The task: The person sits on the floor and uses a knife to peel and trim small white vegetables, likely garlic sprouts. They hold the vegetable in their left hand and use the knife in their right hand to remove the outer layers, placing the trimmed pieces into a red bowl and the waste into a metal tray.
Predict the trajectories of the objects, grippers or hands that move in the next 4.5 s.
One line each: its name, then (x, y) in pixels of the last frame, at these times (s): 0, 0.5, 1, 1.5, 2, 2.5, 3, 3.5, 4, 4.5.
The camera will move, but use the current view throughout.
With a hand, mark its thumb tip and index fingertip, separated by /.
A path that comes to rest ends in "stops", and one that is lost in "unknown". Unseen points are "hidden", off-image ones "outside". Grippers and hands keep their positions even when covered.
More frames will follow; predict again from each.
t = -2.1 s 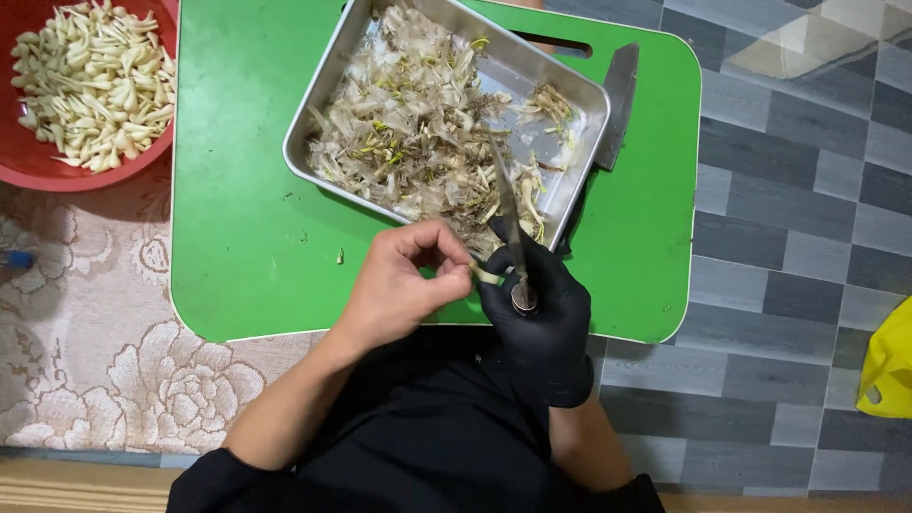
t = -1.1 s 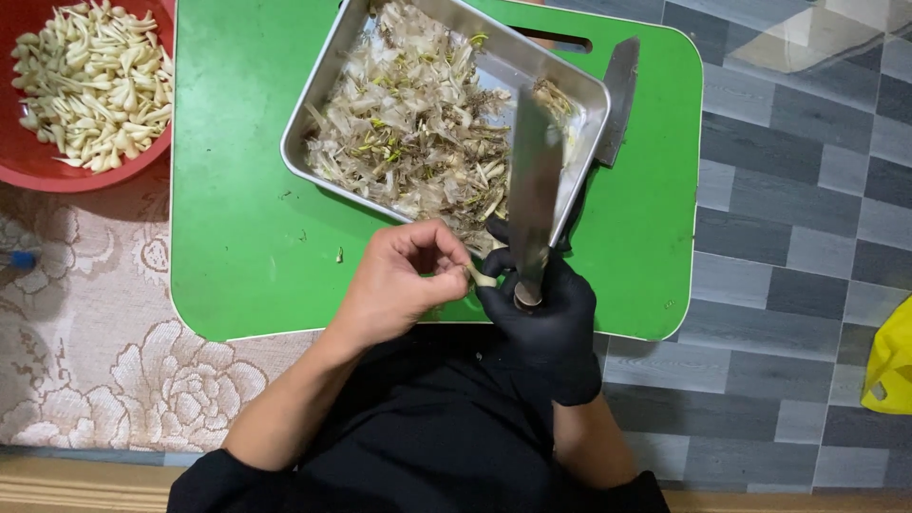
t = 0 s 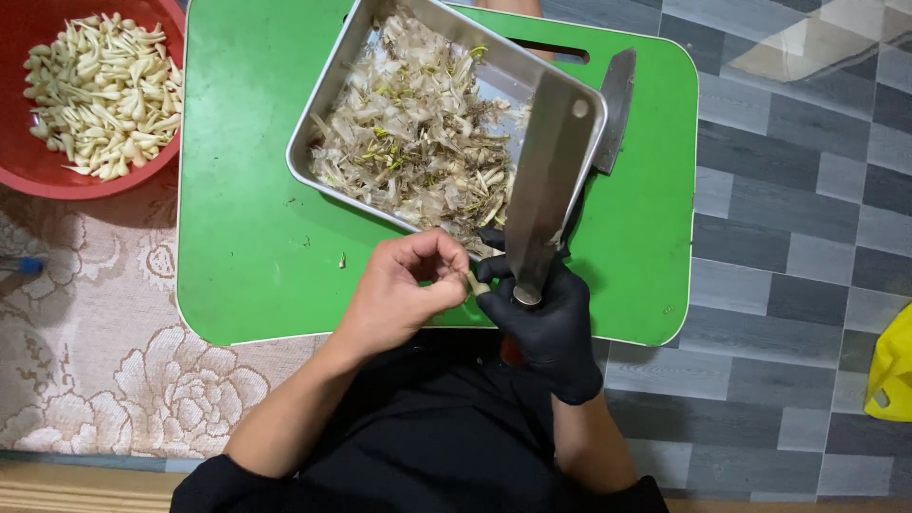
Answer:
cleaver with wooden handle: (543, 207) (524, 226) (540, 218) (533, 225) (541, 225) (555, 205) (557, 219) (557, 206) (563, 201) (566, 210)
left hand: (469, 288)/(468, 279) (469, 284)/(466, 274) (467, 297)/(466, 290) (468, 291)/(467, 283) (473, 289)/(471, 281) (470, 296)/(470, 290) (477, 282)/(471, 281) (474, 295)/(466, 292) (486, 299)/(482, 277) (476, 287)/(473, 284)
right hand: (488, 293)/(491, 274) (484, 282)/(494, 271) (473, 305)/(494, 287) (478, 292)/(492, 274) (476, 287)/(490, 265) (493, 284)/(489, 285) (492, 285)/(495, 278) (486, 289)/(488, 277) (492, 284)/(494, 275) (483, 283)/(494, 269)

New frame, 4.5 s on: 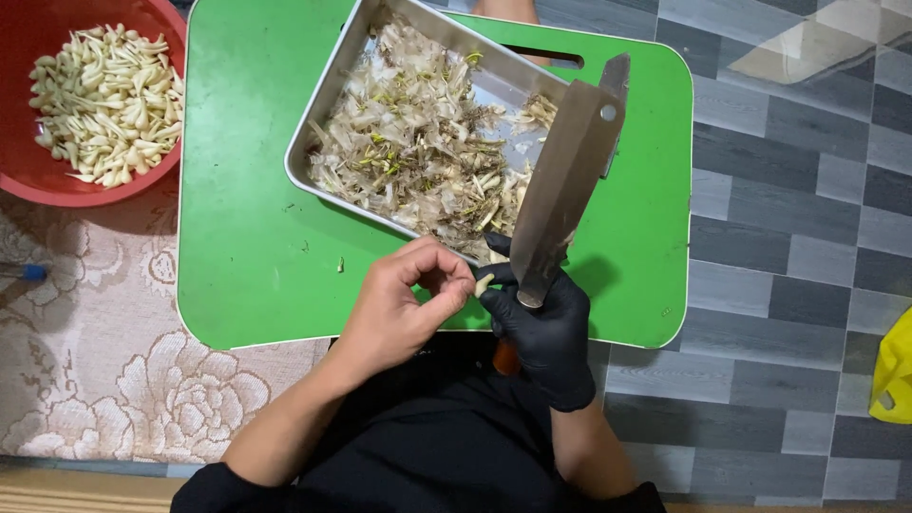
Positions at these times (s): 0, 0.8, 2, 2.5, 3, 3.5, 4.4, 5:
cleaver with wooden handle: (559, 211) (568, 206) (576, 198) (548, 206) (569, 197) (597, 201) (653, 211) (651, 210)
small white bulb: (483, 285) (479, 281) (491, 272) (513, 256) (522, 244) (525, 238) hidden hidden
left hand: (471, 288)/(468, 286) (465, 282)/(467, 284) (478, 276)/(472, 268) (484, 272)/(479, 258) (477, 222)/(480, 213) (474, 236)/(460, 248) (287, 209)/(297, 193) (499, 207)/(504, 208)
right hand: (479, 285)/(489, 271) (482, 283)/(492, 273) (496, 273)/(499, 250) (507, 270)/(501, 249) (519, 255)/(505, 228) (524, 247)/(525, 221) (573, 269)/(562, 266) (599, 246)/(566, 274)

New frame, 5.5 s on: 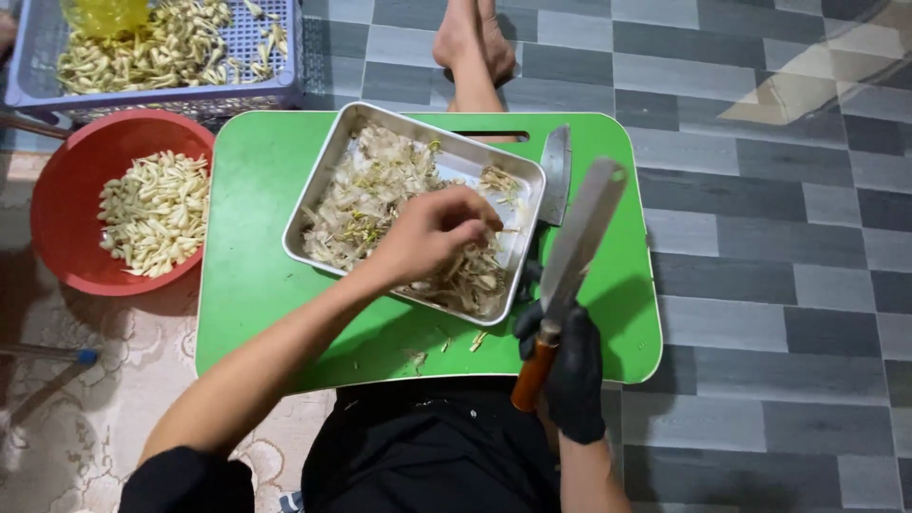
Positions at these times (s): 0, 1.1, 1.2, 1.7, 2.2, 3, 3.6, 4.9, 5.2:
cleaver with wooden handle: (574, 254) (397, 336) (397, 336) (401, 329) (395, 339) (400, 324) (436, 284) (395, 335) (412, 321)
white bulb with curved green shoot: (496, 231) (413, 317) (414, 317) (378, 350) (364, 353) (388, 358) (415, 328) (400, 324) (392, 326)
left hand: (481, 233)/(489, 231) (401, 335)/(402, 315) (401, 335)/(401, 316) (406, 343)/(398, 336) (404, 344)/(399, 324) (405, 348)/(392, 352) (421, 328)/(412, 334) (386, 335)/(397, 315) (387, 326)/(402, 312)
right hand: (566, 294)/(520, 305) (425, 377)/(426, 311) (424, 378)/(425, 311) (425, 372)/(425, 314) (423, 381)/(421, 318) (423, 380)/(425, 323) (456, 337)/(445, 306) (428, 383)/(420, 331) (444, 377)/(430, 333)

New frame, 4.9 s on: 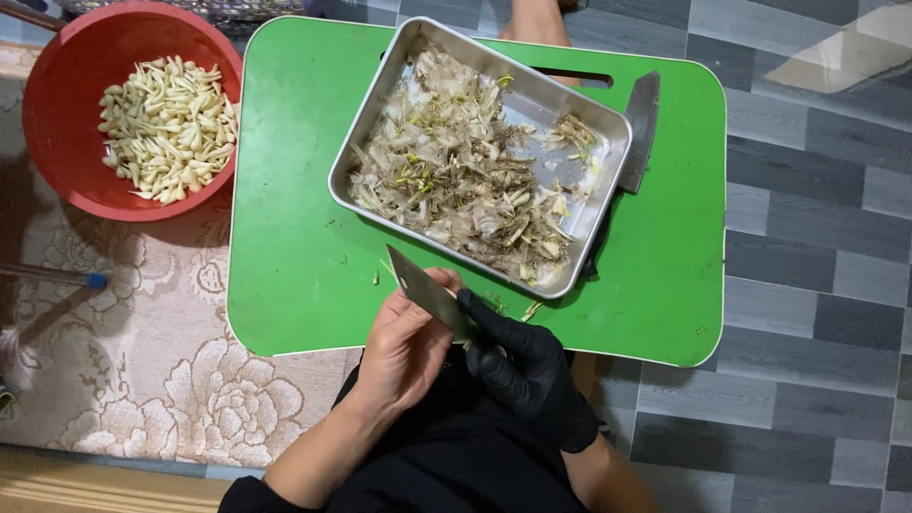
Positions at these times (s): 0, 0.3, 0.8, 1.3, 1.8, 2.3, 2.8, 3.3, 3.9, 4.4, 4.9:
cleaver with wooden handle: (440, 304) (459, 289) (475, 311) (435, 332) (456, 299) (456, 305) (501, 300) (445, 303) (447, 287) (453, 284) (465, 293)
left hand: (431, 304)/(444, 281) (437, 296)/(454, 281) (457, 317)/(460, 285) (452, 321)/(448, 309) (455, 313)/(459, 304) (466, 325)/(463, 293) (457, 310)/(462, 300) (455, 308)/(460, 284) (459, 305)/(459, 289) stops
right hand: (475, 359)/(468, 301) (495, 355)/(478, 304) (501, 359)/(480, 305) (490, 376)/(471, 308) (503, 354)/(480, 304) (505, 360)/(479, 306) (536, 349)/(508, 318) (494, 365)/(479, 324) (491, 353)/(474, 298) (485, 352)/(472, 295) (495, 349)/(478, 297)

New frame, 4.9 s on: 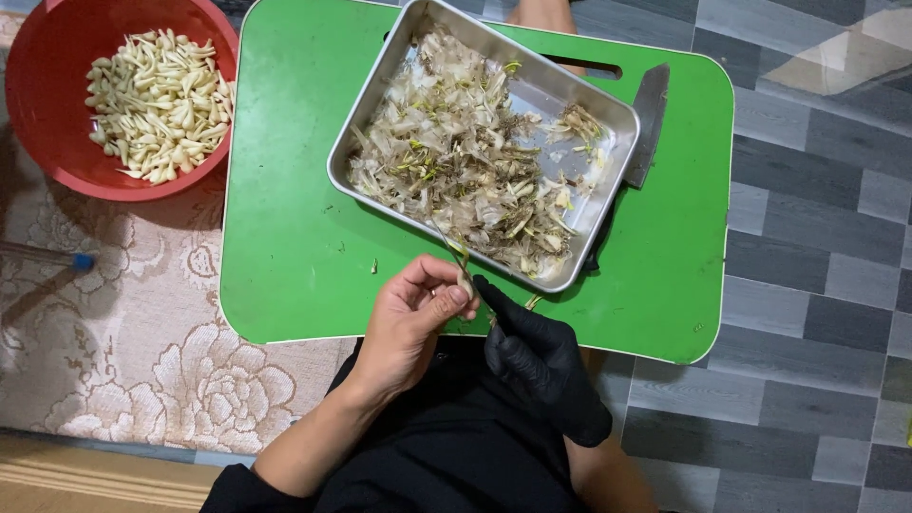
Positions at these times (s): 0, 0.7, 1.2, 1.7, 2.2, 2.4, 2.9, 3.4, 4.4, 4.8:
cleaver with wooden handle: (470, 286) (460, 275) (472, 287) (481, 275) (492, 290) (483, 282) (599, 215) (550, 226) (328, 312) (324, 303)
white bulb with curved green shoot: (465, 285) (464, 285) (466, 286) (466, 289) (475, 284) (474, 285) (449, 274) (341, 255) (299, 296) (302, 294)
left hand: (464, 295)/(463, 284) (464, 295)/(459, 287) (464, 297)/(461, 288) (461, 296)/(464, 285) (469, 294)/(473, 272) (462, 292)/(471, 279) (430, 275)/(446, 270) (318, 293)/(332, 266) (293, 315)/(297, 296) (295, 307)/(301, 298)
right hand: (500, 344)/(484, 291) (488, 346)/(477, 290) (495, 351)/(482, 297) (508, 342)/(484, 332) (522, 339)/(501, 296) (533, 339)/(514, 292) (600, 290)/(594, 262) (541, 327)/(532, 290) (402, 411)/(369, 345) (400, 406)/(363, 342)

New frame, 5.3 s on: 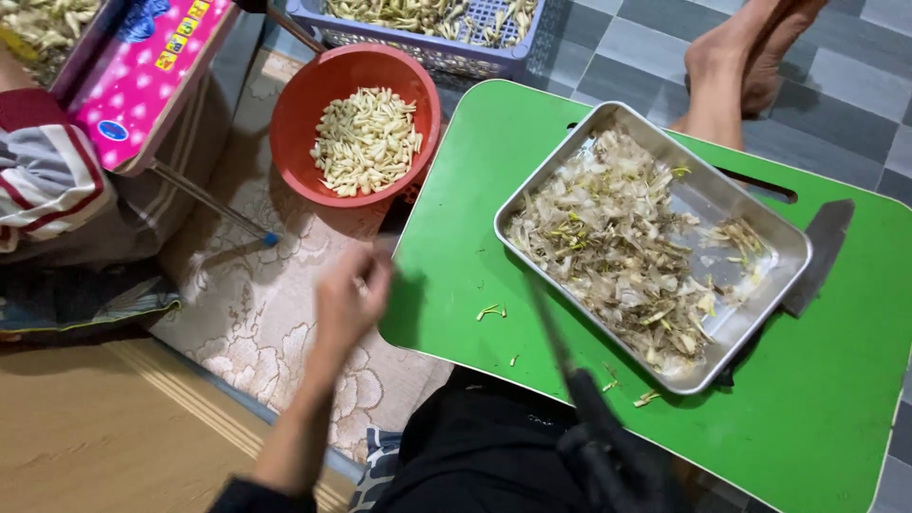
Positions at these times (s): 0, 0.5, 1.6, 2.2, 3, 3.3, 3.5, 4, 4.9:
cleaver with wooden handle: (554, 339) (778, 316) (783, 320) (784, 323) (810, 281) (733, 252) (739, 247) (749, 244) (599, 299)
unpeeled sprouted bulb: hidden hidden hidden (641, 256) (667, 266) (669, 292) (673, 293) (664, 299) (624, 302)
left hand: (388, 258)/(392, 249) (573, 224)/(594, 192) (634, 252)/(639, 242) (609, 267)/(618, 252) (636, 270)/(647, 259) (629, 284)/(660, 244) (631, 284)/(657, 252) (646, 307)/(655, 301) (604, 310)/(594, 307)
right hand: (589, 456)/(586, 389) (741, 393)/(739, 360) (747, 384)/(744, 343) (748, 386)/(755, 343) (725, 343)/(743, 312) (683, 310)/(732, 253) (678, 308)/(747, 249) (654, 317)/(686, 286) (618, 381)/(641, 313)

